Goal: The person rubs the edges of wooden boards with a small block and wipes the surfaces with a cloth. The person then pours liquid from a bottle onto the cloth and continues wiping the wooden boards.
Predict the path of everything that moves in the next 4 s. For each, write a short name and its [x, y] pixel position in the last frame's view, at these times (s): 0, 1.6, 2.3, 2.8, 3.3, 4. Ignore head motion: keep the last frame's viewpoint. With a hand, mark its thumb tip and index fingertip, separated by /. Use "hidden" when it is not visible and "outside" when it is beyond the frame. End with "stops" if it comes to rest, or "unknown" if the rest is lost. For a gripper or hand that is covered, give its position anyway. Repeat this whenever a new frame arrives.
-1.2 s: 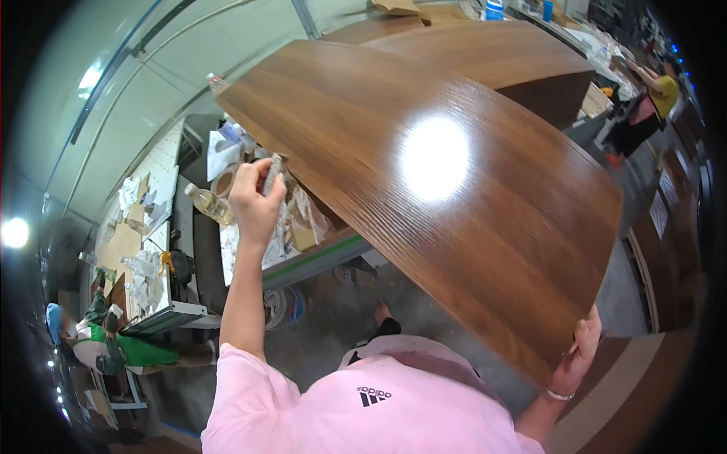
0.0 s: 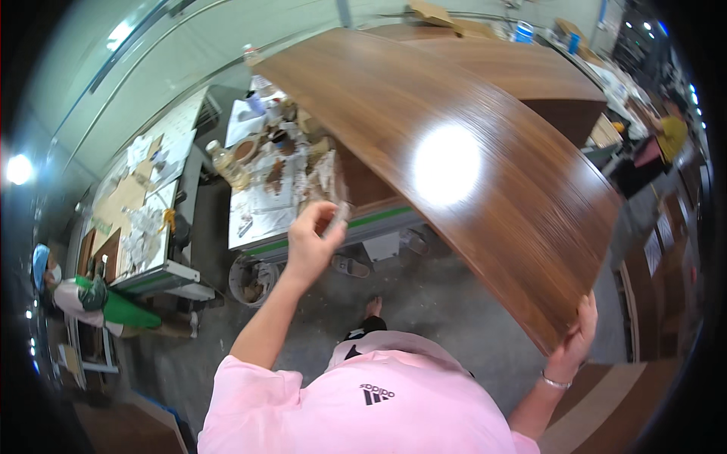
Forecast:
large glossy brown wooden board: [460, 170] [439, 150] [465, 168] [442, 146] [432, 146] [423, 144]
small gray sanding block: [337, 218] [268, 198] [268, 198] [268, 198] [268, 198] hidden
stained white cloth: [324, 179] [426, 203] [559, 292] [455, 224] [302, 88] [297, 147]
left hand: [340, 226]/[336, 212] [423, 265]/[453, 238] [529, 371]/[573, 370] [436, 252]/[479, 248] [288, 92]/[302, 77] [285, 137]/[285, 129]
right hand: [582, 302]/[578, 279] [593, 315]/[579, 298] [573, 345]/[567, 313] [582, 304]/[573, 282] [591, 316]/[581, 299] [608, 286]/[600, 283]

